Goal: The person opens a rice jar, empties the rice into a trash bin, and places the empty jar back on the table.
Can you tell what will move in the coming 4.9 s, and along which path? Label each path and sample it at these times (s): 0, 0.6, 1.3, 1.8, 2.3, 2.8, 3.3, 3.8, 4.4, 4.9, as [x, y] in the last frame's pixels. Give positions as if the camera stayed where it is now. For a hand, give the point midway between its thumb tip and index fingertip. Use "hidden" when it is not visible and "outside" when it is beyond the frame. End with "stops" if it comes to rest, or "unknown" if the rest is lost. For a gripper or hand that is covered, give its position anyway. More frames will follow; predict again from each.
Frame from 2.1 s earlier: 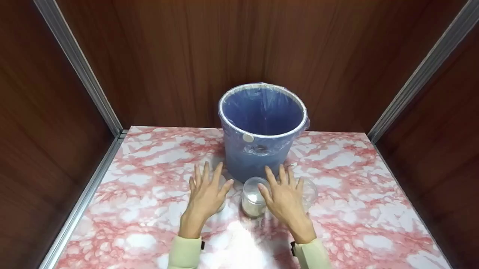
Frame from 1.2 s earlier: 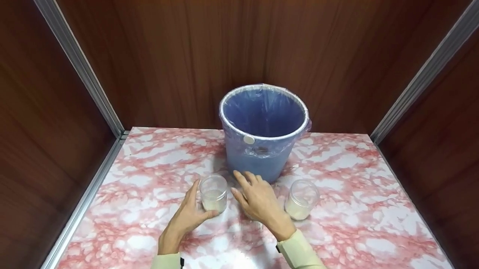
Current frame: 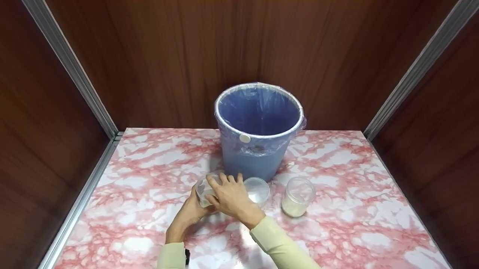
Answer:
clear plastic jar: [209, 194] [210, 193] [216, 201] [222, 210] [230, 212] [230, 220] [228, 216] [229, 222] [228, 220] [230, 218]
clear round jar lid: [210, 185] [211, 183] [220, 191] [227, 203] [238, 203] [237, 215] [239, 209] [239, 216] [238, 215] [241, 212]
left hand: [213, 190] [213, 190] [224, 199] [231, 205] [239, 206] [239, 216] [238, 210] [239, 215] [237, 215] [240, 212]
right hand: [211, 183] [208, 183] [213, 188] [218, 205] [227, 193] [226, 220] [236, 195] [233, 210] [235, 203] [236, 210]

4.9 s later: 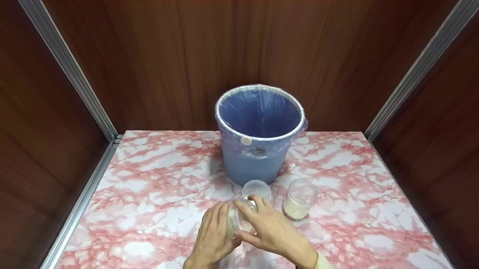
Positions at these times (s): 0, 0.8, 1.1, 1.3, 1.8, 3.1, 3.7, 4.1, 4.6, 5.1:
clear plastic jar: [232, 222] [232, 218] [231, 218] [232, 217] [225, 200] [216, 144] [223, 126] [226, 117] [228, 115] [229, 111]
clear round jar lid: [243, 216] [244, 211] [242, 212] [243, 210] [251, 205] [257, 247] [259, 250] stops
left hand: [241, 215] [241, 212] [241, 213] [243, 211] [232, 196] [219, 143] [227, 124] [230, 116] [232, 114] [234, 109]
right hand: [238, 213] [238, 200] [237, 204] [237, 204] [248, 198] [250, 243] [253, 247] [252, 249] [254, 243] [254, 243]

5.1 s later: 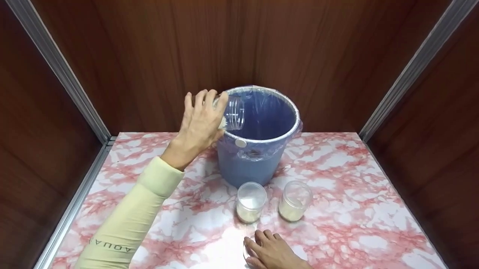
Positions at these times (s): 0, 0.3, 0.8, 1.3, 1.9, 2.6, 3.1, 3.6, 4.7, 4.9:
clear plastic jar: [223, 113] [227, 112] [232, 114] [234, 112] [238, 113] [240, 113] [241, 112] [243, 114] [248, 116] [248, 115]
left hand: [228, 111] [234, 107] [237, 106] [238, 107] [243, 111] [244, 114] [244, 112] [252, 113] [265, 119] [264, 122]

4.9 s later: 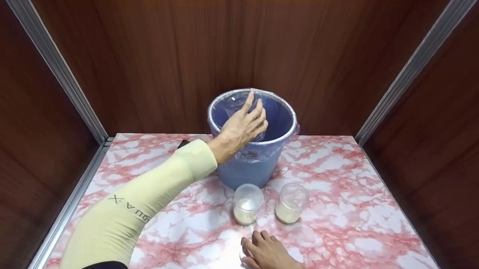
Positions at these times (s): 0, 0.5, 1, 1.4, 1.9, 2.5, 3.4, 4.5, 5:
clear plastic jar: [246, 117] [253, 118] [252, 117] [249, 110] [241, 108] [218, 101] [182, 144] [183, 198] [184, 206]
left hand: [262, 124] [268, 127] [268, 124] [267, 110] [247, 101] [223, 100] [188, 142] [188, 195] [188, 204]
right hand: [247, 247] [247, 248] [246, 246] [248, 247] [247, 247] [249, 235] [247, 224] [249, 196] [246, 195]

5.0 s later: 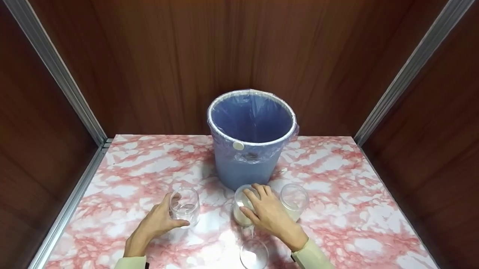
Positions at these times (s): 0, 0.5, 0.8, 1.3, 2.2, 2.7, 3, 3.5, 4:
left hand: [188, 206] [188, 205] [187, 201] [193, 194] [220, 200] [236, 204] [242, 207] stops

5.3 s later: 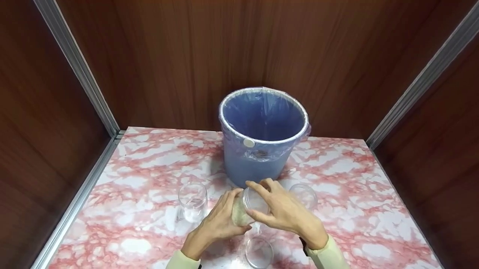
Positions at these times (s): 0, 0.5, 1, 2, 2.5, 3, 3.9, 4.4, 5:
clear plastic jar: [245, 208] [242, 208] [243, 211] [244, 212] [245, 210] [244, 210] [235, 173] [234, 146] [230, 119]
clear round jar lid: [257, 200] [255, 202] [257, 205] [258, 207] [259, 205] [258, 203] [263, 201] [259, 217] [268, 235]
left hand: [250, 206] [248, 205] [250, 209] [251, 208] [249, 207] [250, 208] [236, 174] [234, 148] [230, 122]
right hand: [250, 195] [252, 191] [252, 201] [255, 200] [256, 191] [258, 198] [262, 197] [256, 208] [271, 222]

